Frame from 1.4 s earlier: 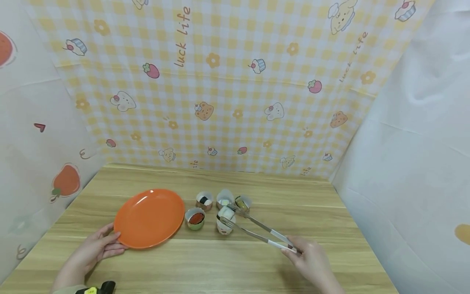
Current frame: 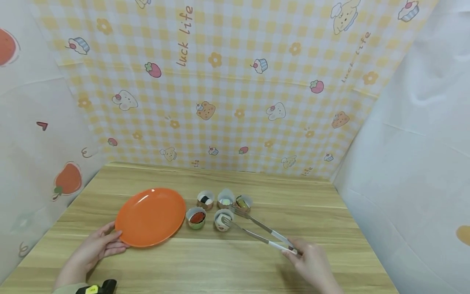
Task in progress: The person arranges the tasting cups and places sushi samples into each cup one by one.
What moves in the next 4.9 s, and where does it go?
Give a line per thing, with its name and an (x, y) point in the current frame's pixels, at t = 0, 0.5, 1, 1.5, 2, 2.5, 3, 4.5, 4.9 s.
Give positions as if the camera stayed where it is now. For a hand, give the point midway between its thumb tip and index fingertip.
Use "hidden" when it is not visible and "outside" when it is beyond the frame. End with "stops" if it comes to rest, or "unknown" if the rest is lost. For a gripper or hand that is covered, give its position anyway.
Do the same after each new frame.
metal tongs with white handles: (262, 232) (264, 231) (267, 229) (274, 223) (285, 216) (299, 215) (305, 213) (309, 221) (308, 222)
right hand: (283, 249) (282, 250) (284, 249) (290, 245) (300, 239) (308, 237) (314, 237) (317, 243) (316, 244)

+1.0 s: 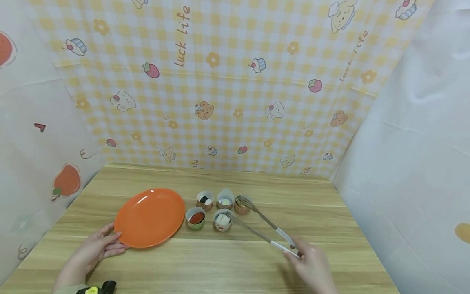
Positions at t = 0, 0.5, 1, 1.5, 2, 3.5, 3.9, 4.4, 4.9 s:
metal tongs with white handles: (267, 229) (274, 222) (285, 216) (298, 214) (305, 213) (309, 220) stops
right hand: (284, 249) (290, 244) (300, 238) (308, 236) (314, 236) (316, 242) stops

